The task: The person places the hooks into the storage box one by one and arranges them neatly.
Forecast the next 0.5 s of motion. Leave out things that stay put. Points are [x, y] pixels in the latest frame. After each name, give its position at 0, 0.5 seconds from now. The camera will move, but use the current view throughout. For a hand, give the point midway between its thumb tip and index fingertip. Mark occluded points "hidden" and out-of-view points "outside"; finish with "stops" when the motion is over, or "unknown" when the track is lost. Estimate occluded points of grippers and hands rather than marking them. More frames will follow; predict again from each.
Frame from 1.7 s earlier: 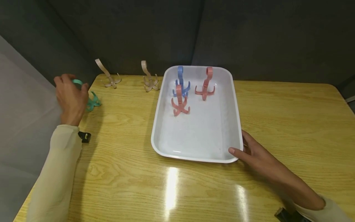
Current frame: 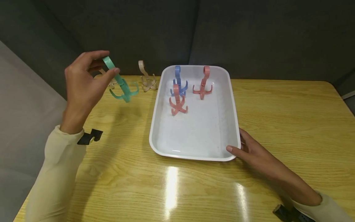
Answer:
green plastic hook: [122, 84] [148, 94]
left hand: [121, 63] [150, 73]

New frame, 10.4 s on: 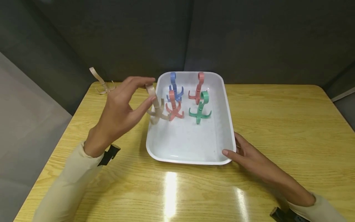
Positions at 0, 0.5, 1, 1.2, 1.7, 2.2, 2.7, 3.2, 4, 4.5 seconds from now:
beige plastic hook: [156, 105] [172, 125] [176, 132] [176, 133] [175, 133] stops
left hand: [160, 92] [180, 115] [184, 123] [185, 124] [183, 125] [182, 126] [181, 124] [164, 104] [124, 78] [112, 70]

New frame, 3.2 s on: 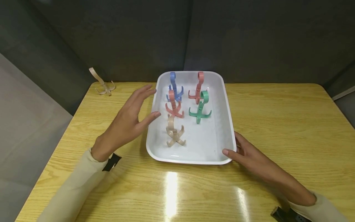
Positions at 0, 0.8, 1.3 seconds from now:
left hand: [163, 104] [124, 78] [112, 71]

